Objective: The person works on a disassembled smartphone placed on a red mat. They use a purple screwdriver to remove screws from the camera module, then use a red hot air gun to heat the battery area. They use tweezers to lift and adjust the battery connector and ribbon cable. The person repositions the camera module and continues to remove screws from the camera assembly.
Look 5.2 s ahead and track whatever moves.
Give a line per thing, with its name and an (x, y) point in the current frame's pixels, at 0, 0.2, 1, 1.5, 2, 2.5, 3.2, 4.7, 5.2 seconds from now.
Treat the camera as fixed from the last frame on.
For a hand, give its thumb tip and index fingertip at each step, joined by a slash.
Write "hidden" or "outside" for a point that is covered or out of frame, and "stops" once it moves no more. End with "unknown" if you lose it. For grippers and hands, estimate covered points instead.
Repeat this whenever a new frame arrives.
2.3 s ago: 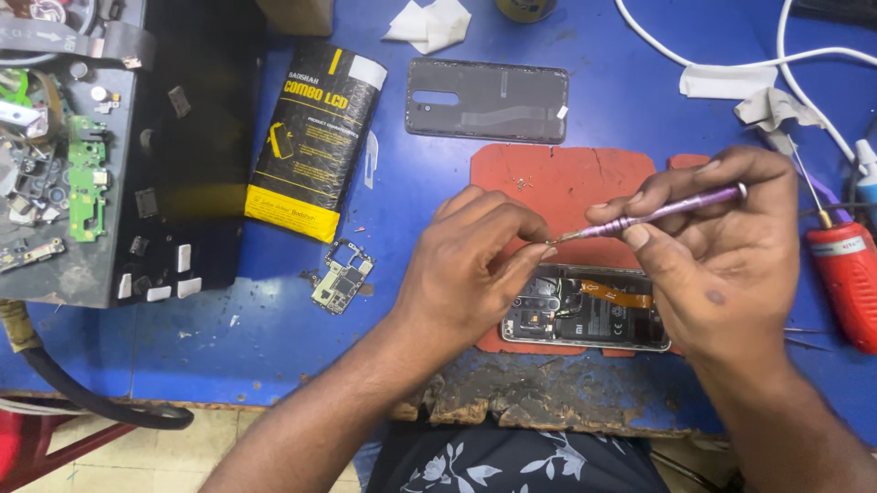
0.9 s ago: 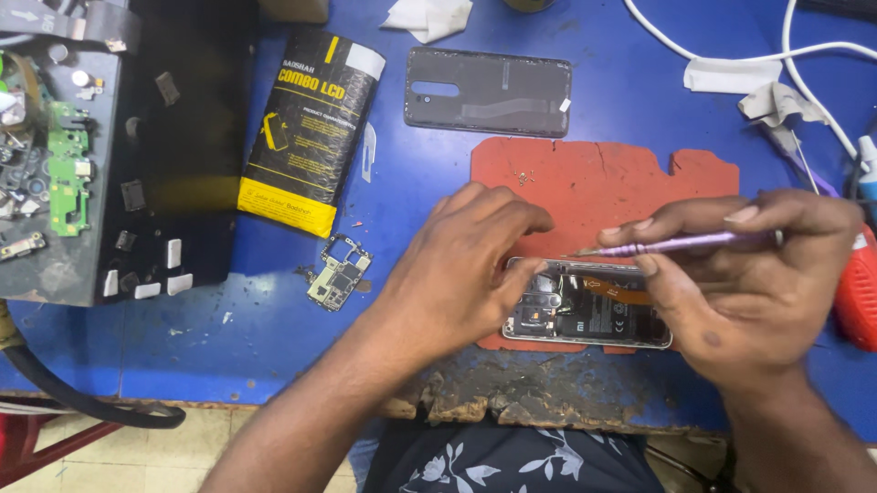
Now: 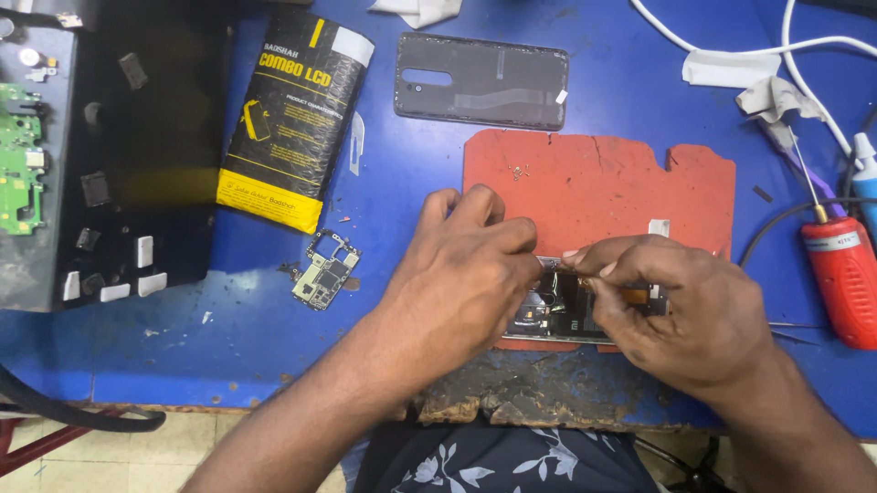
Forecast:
purple precision screwdriver: (603, 275) (602, 275) (599, 266) (597, 279) (595, 274) (634, 155) (653, 209) (603, 346) (590, 341)
left hand: (530, 283)/(524, 284) (532, 287)/(524, 285) (509, 280)/(540, 263) (490, 285)/(531, 270) (494, 282)/(526, 265) (521, 245)/(529, 239) (535, 240)/(532, 226) (529, 324)/(548, 248) (515, 239)/(528, 210)
right hand: (598, 285)/(623, 272) (597, 285)/(619, 282) (580, 275)/(602, 243) (572, 278)/(594, 251) (575, 284)/(589, 250) (606, 164)/(662, 130) (623, 220)/(701, 181) (593, 359)/(618, 351) (574, 352)/(607, 336)

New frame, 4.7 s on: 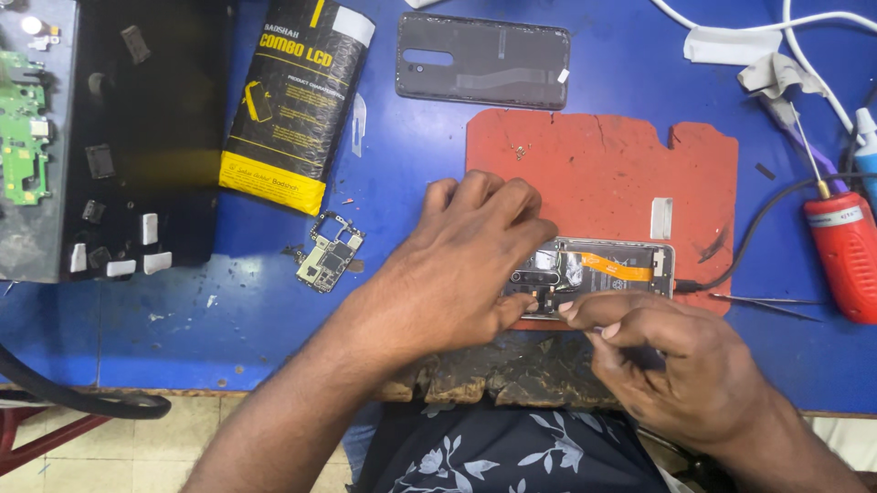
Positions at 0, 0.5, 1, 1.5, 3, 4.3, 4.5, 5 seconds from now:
purple precision screwdriver: (600, 330) (587, 325) (691, 284) (701, 285) (608, 287) (601, 269) (591, 276) (665, 254)
left hand: (526, 309)/(544, 233) (511, 222)/(524, 194) (561, 320)/(580, 287) (573, 297)/(568, 282) (522, 309)/(548, 241) (494, 164)/(482, 150) (505, 202)/(500, 189) (553, 239)/(564, 188)
right hand: (590, 343)/(615, 333) (572, 337)/(604, 319) (677, 288)/(749, 265) (677, 278)/(763, 273) (589, 294)/(609, 283) (572, 279)/(586, 254) (572, 291)/(573, 263) (629, 265)/(673, 226)

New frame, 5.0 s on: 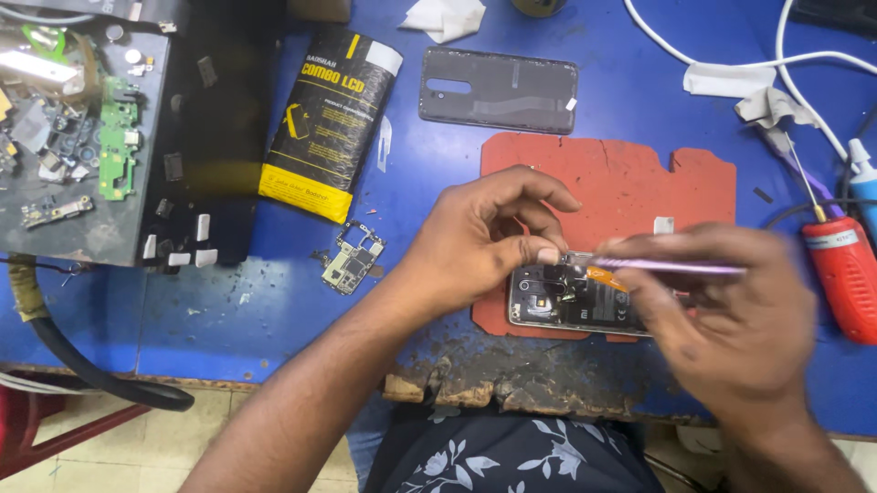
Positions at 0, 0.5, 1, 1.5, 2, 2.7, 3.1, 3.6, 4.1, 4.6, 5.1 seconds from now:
purple precision screwdriver: (658, 266) (672, 276) (639, 285) (565, 333) (551, 330) (546, 328) (543, 328) (676, 260) (652, 255) (609, 260) (584, 261)
left hand: (557, 251)/(567, 205) (556, 250)/(570, 194) (565, 260)/(571, 164) (513, 176)/(514, 131) (502, 177)/(504, 154) (531, 173)/(550, 151) (537, 166)/(543, 170) (553, 192)/(562, 209) (557, 204)/(561, 217) (511, 154)/(543, 172) (470, 138)/(510, 153)
right hand: (626, 276)/(665, 239) (650, 278)/(728, 266) (607, 299)/(661, 273) (561, 341)/(577, 329) (533, 352)/(549, 329) (538, 354)/(541, 322) (539, 354)/(544, 328) (645, 255)/(727, 253) (620, 251)/(673, 255) (580, 264)/(622, 232) (560, 265)/(588, 234)

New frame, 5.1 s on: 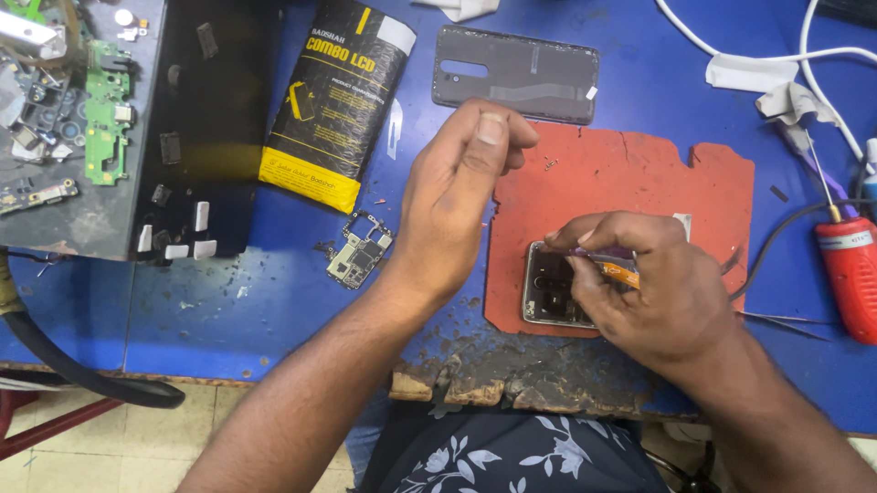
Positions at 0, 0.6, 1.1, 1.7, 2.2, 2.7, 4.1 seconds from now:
purple precision screwdriver: (598, 256) (584, 266) (580, 245) (587, 262) (715, 226) (716, 238) (632, 337)
left hand: (491, 124)/(527, 142) (537, 156)/(536, 146) (551, 159)/(563, 136) (553, 136)/(529, 145) (573, 200)/(560, 184) (595, 221)/(574, 205) (581, 191)/(553, 185)
right hand: (571, 260)/(605, 229) (557, 270)/(571, 237) (548, 252)/(566, 219) (564, 264)/(576, 229) (675, 219)/(747, 184) (679, 235)/(783, 212) (611, 342)/(658, 332)

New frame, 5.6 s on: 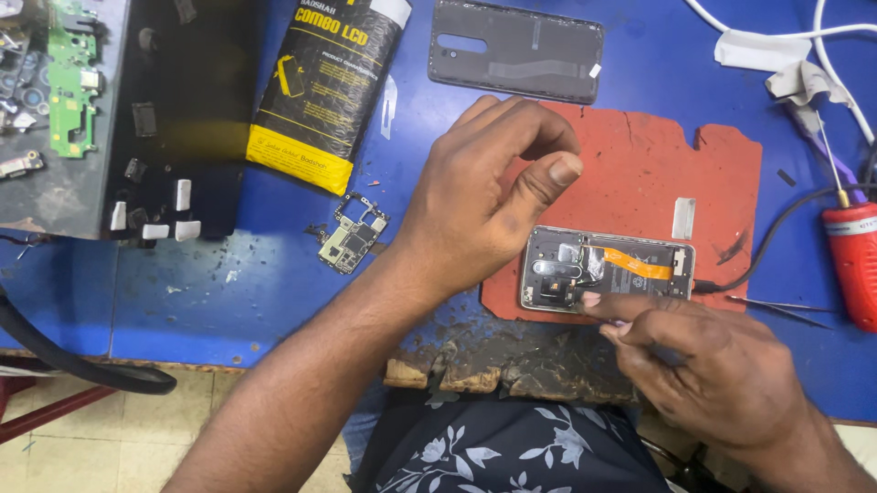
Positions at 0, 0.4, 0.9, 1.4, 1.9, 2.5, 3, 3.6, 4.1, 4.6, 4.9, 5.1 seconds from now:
purple precision screwdriver: (621, 325) (620, 326) (620, 327) (611, 317) (607, 315) hidden hidden hidden hidden hidden hidden (648, 296)
left hand: (588, 166)/(557, 163) (590, 170)/(558, 164) (588, 170)/(559, 162) (591, 168)/(559, 162) (567, 158)/(554, 154) (562, 156)/(551, 151) (558, 156)/(549, 153) stops
right hand: (611, 341)/(643, 328) (606, 340)/(651, 319) (603, 340)/(635, 339) (604, 336)/(633, 308) (591, 335)/(615, 316) (597, 353)/(609, 326) (606, 351)/(611, 322) (606, 348)/(615, 330) (598, 346)/(604, 318) (598, 348)/(602, 319) (596, 344)/(602, 316) (624, 308)/(644, 258)

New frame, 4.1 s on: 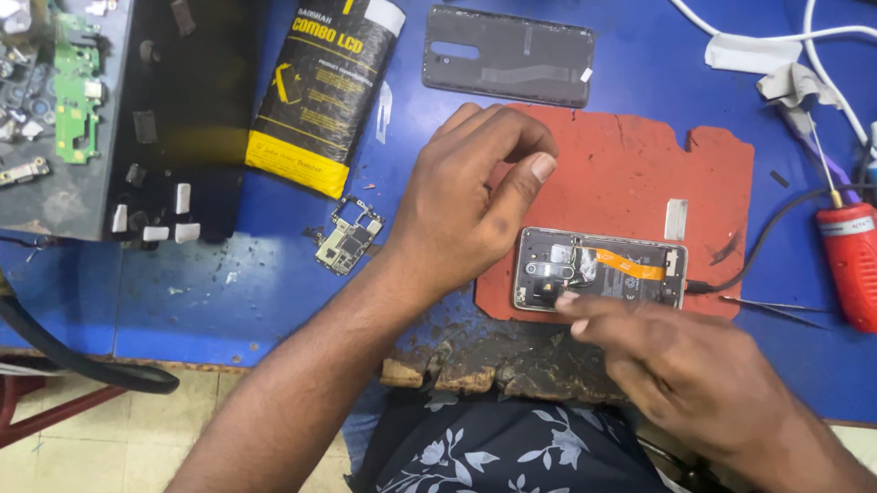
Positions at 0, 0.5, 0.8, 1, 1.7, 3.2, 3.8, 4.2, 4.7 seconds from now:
purple precision screwdriver: hidden hidden hidden (639, 296) (662, 129) (699, 211) (686, 219) (685, 215) (680, 214)
left hand: (544, 164)/(538, 157) (543, 163)/(537, 156) (543, 164)/(537, 157) (543, 161)/(537, 154) (531, 154)/(536, 148) (579, 217)/(566, 210) (573, 214)/(563, 208) (569, 225)/(567, 214) (572, 238)/(569, 224)
right hand: (592, 347)/(597, 318) (592, 349)/(595, 319) (591, 345)/(595, 317) (616, 308)/(633, 259) (638, 136)/(699, 91) (676, 209)/(747, 196) (659, 220)/(746, 202) (657, 217)/(730, 194) (656, 218)/(725, 195)

